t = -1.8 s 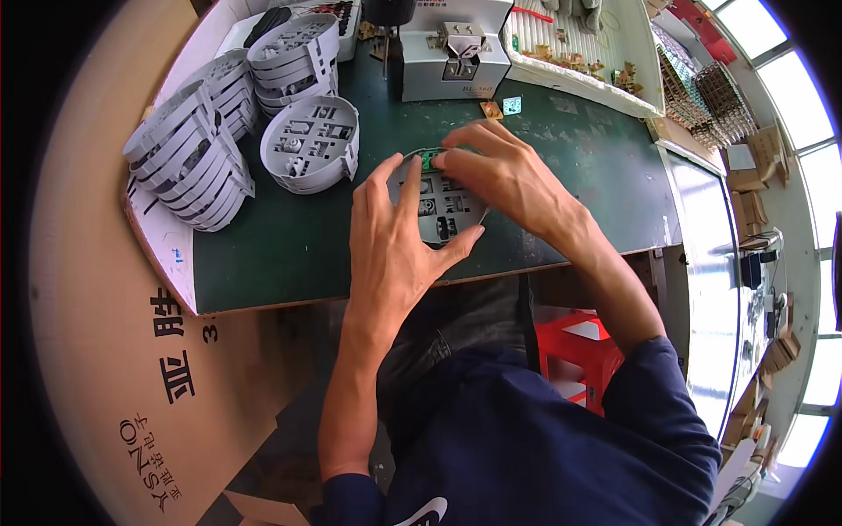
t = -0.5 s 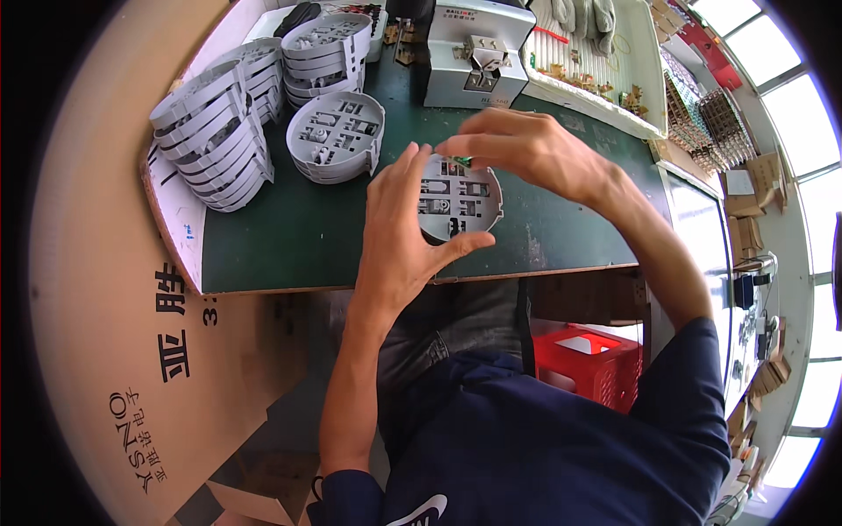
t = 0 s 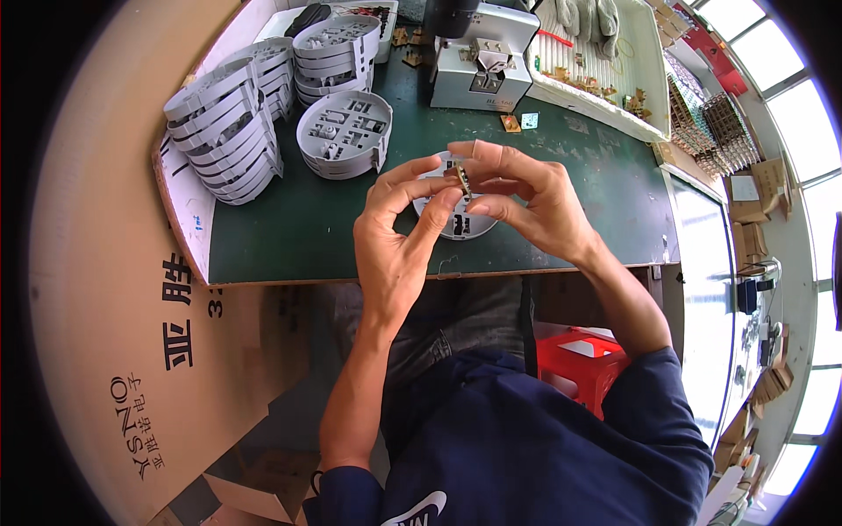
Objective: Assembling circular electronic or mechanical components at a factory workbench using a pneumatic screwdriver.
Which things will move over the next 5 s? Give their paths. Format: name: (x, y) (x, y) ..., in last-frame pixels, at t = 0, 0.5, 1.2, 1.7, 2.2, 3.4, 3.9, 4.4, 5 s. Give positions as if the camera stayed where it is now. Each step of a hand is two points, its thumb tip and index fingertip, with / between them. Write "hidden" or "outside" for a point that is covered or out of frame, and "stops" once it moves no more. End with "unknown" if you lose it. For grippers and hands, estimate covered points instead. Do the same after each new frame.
small green and tan circuit board: (463, 181) (466, 184) (480, 184) (474, 149) (458, 162) (458, 165) stops
left hand: (456, 197)/(451, 183) (463, 202)/(456, 188) (468, 210)/(464, 191) (482, 230)/(431, 160) (486, 231)/(437, 162) (475, 233)/(439, 159) (477, 233)/(439, 164) (478, 236)/(438, 157) (484, 237)/(432, 153)
right hand: (470, 209)/(449, 163) (468, 205)/(452, 167) (475, 208)/(461, 165) (482, 165)/(477, 131) (468, 174)/(461, 148) (483, 168)/(455, 153) (486, 174)/(450, 165) (499, 181)/(457, 161) (484, 173)/(453, 164)

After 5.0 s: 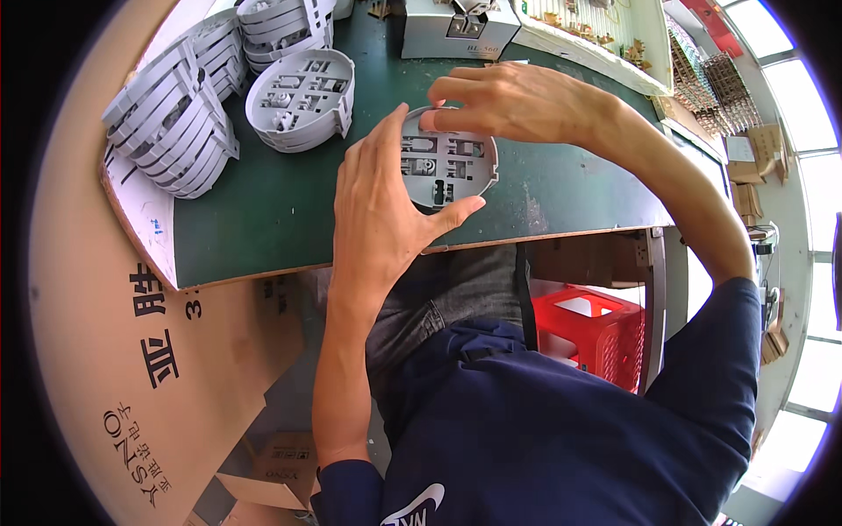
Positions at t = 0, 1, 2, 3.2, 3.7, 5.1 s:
small green and tan circuit board: (435, 125) (468, 141) (473, 159) (478, 141) (465, 132) (437, 120)
left hand: (472, 201)/(404, 109) (447, 163)/(437, 141) (461, 180)/(452, 151) (462, 178)/(441, 142) (449, 160)/(439, 146) (475, 192)/(423, 124)
right hand: (468, 127)/(431, 120) (474, 172)/(455, 116) (469, 178)/(452, 138) (477, 168)/(453, 125) (469, 157)/(457, 116) (456, 134)/(447, 100)

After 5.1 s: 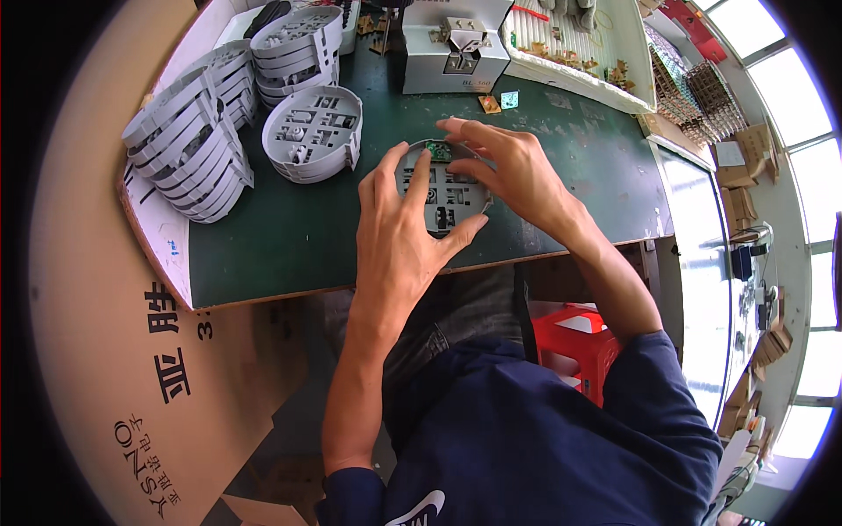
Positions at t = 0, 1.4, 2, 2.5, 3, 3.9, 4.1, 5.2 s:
small green and tan circuit board: (438, 153) (441, 155) (430, 154) (441, 148) (474, 115) (516, 38) stops
small green and tan circuit board: (488, 104) (488, 104) (488, 104) (488, 104) (488, 104) (488, 104) (488, 104) (495, 136)
left hand: (475, 218)/(425, 156) (462, 219)/(419, 152) (468, 222)/(411, 154) (469, 222)/(416, 147) (456, 214)/(421, 164) (459, 249)/(427, 199) (460, 233)/(424, 187) (465, 153)/(455, 137)
right hand: (455, 164)/(447, 133) (462, 157)/(436, 133) (455, 155)/(422, 150) (466, 147)/(430, 132) (496, 116)/(454, 116) (504, 102)/(500, 91) (493, 114)/(501, 91) (485, 156)/(494, 137)

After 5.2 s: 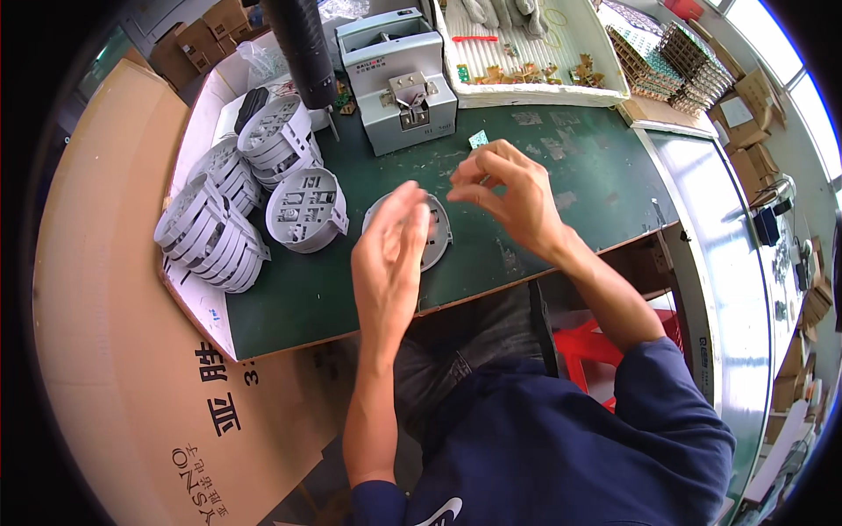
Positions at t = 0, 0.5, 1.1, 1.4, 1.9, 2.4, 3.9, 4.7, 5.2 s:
small green and tan circuit board: (457, 179) (439, 196) (459, 211) (454, 226) (442, 187) (401, 200) stops
black pneumatic screwdriver: (303, 53) (303, 53) (303, 53) (303, 53) (303, 53) (303, 53) (380, 58) (416, 97) (397, 107)
left hand: (421, 207)/(419, 190) (425, 208)/(431, 196) (436, 229)/(432, 209) (442, 237)/(437, 221) (444, 254)/(388, 202) (450, 249)/(385, 200) (451, 252)/(389, 206) stops
right hand: (456, 198)/(460, 178) (455, 216)/(444, 174) (465, 230)/(441, 200) (463, 237)/(440, 209) (451, 209)/(438, 182) (415, 206)/(405, 183) outside (354, 60)/(371, 57) (335, 109)/(349, 93)

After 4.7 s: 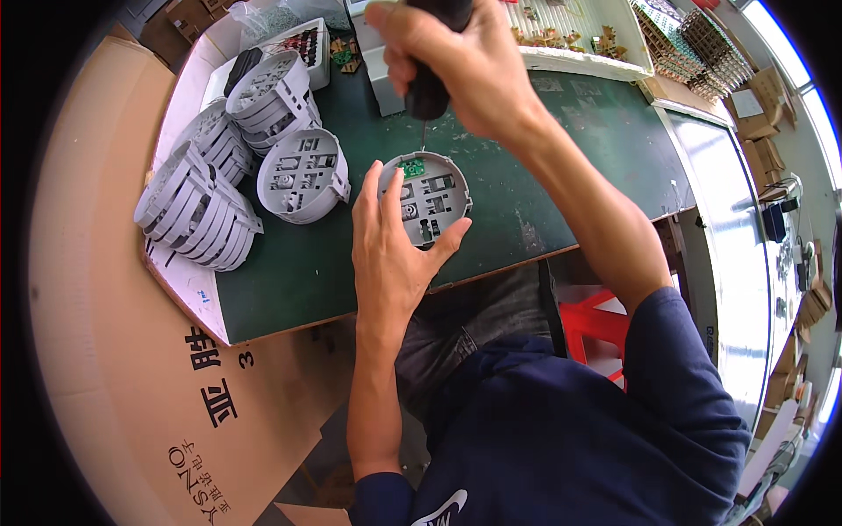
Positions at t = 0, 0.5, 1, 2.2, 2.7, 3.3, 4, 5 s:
round grey plastic housing: (424, 199) (423, 202) (424, 197) (576, 149) (758, 324) stops
small green and tan circuit board: (496, 104) (496, 104) (496, 104) (496, 104) (496, 104) (490, 104) (508, 116) (487, 167)
black pneumatic screwdriver: (432, 53) (408, 65) (379, 64) (328, 22) stops
round grey plastic housing: (301, 172) (301, 172) (301, 172) (286, 182) (416, 196) (428, 193) (354, 231) (319, 483)
left hand: (465, 222)/(396, 171) (464, 222)/(397, 171) (463, 221)/(396, 169) (322, 204)/(278, 160) (446, 236)/(397, 151) (442, 244)/(435, 150) (265, 227)/(375, 167) (315, 510)/(296, 477)
right hand: outside/(389, 0) (343, 56)/(359, 41) (327, 90)/(338, 52) (555, 145)/(553, 105) (677, 163)/(681, 138) (489, 115)/(476, 93) (516, 116)/(499, 100) (505, 150)/(490, 132)

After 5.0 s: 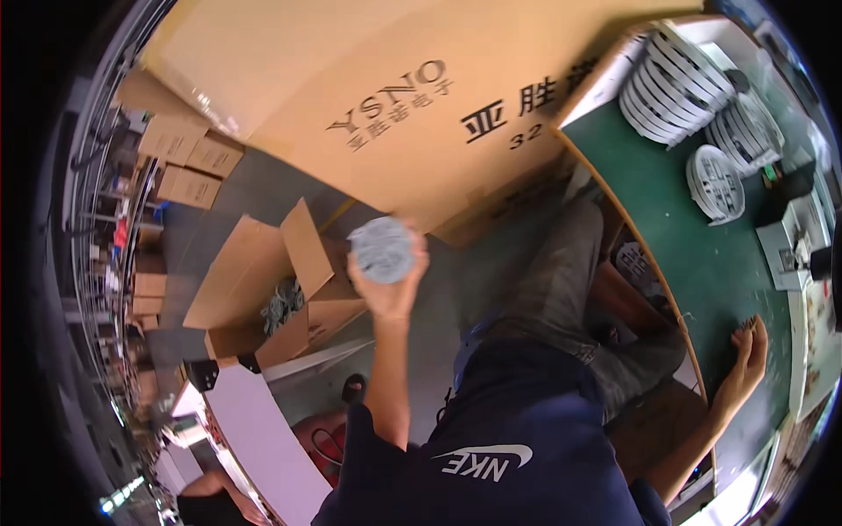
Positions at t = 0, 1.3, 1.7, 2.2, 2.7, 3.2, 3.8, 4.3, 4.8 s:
small green and tan circuit board: (747, 325) (740, 323) (742, 325) (740, 321) (767, 341) (758, 326) (748, 321) (739, 264) (738, 269)
round grey plastic housing: (714, 183) (716, 187) (730, 231) (721, 255) (734, 290) (748, 291) (748, 291) (732, 288) (730, 285)
left hand: (344, 253)/(378, 222) (706, 218)/(723, 160) (728, 167)/(749, 220) (723, 194)/(741, 248) (724, 320)/(754, 272) (744, 338)/(758, 309) (727, 311)/(750, 276) (712, 320)/(742, 249) (712, 317)/(737, 260)
right hand: (749, 330)/(753, 313) (729, 331)/(740, 314) (731, 331)/(741, 313) (732, 330)/(741, 312) (764, 351)/(769, 318) (754, 346)/(759, 314) (737, 330)/(749, 305) (733, 277)/(745, 257) (737, 277)/(748, 259)

